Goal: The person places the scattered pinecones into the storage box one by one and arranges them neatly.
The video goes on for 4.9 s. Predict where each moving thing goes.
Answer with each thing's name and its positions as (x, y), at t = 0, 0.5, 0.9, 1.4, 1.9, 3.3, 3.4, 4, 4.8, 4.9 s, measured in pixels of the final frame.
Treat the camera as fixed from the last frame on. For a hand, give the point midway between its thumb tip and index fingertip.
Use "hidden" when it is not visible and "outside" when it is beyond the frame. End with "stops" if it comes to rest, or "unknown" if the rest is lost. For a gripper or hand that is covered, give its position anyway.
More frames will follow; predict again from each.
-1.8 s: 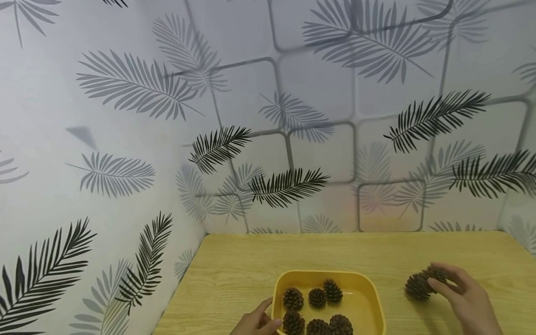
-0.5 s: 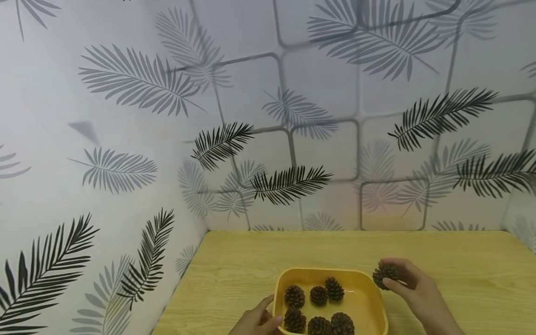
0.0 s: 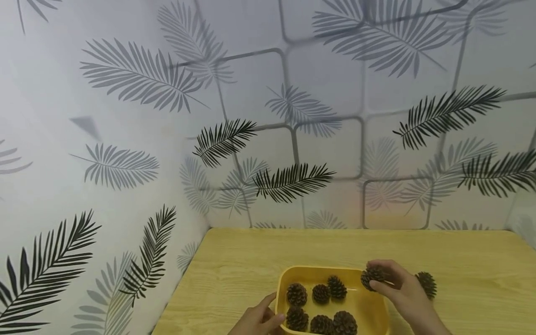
small brown pinecone: (374, 278) (363, 280) (360, 283) (359, 286) (366, 302) stops
right hand: (361, 262) (350, 265) (345, 272) (344, 275) (346, 280) (355, 276) (358, 275) (372, 265) (409, 256) (412, 256)

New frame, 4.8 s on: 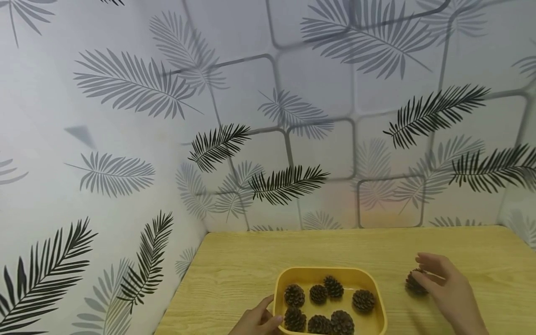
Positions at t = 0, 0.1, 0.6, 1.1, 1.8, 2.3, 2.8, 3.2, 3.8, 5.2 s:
large dark pinecone: (417, 283) (417, 283) (417, 283) (417, 283) (417, 283) (418, 281) (422, 281) (421, 280) (413, 277) (374, 279)
right hand: (403, 254) (406, 253) (415, 254) (418, 255) (406, 259) (402, 262) (405, 263) (405, 261) (399, 259) (363, 266)

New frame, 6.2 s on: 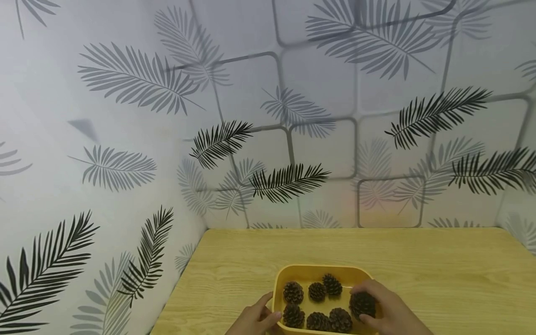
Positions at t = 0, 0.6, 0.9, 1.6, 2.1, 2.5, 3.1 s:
large dark pinecone: (363, 304) (362, 311) (362, 312) (364, 317) stops
right hand: (346, 294) (345, 302) (344, 302) (346, 305) (351, 298) (364, 295) (395, 294)

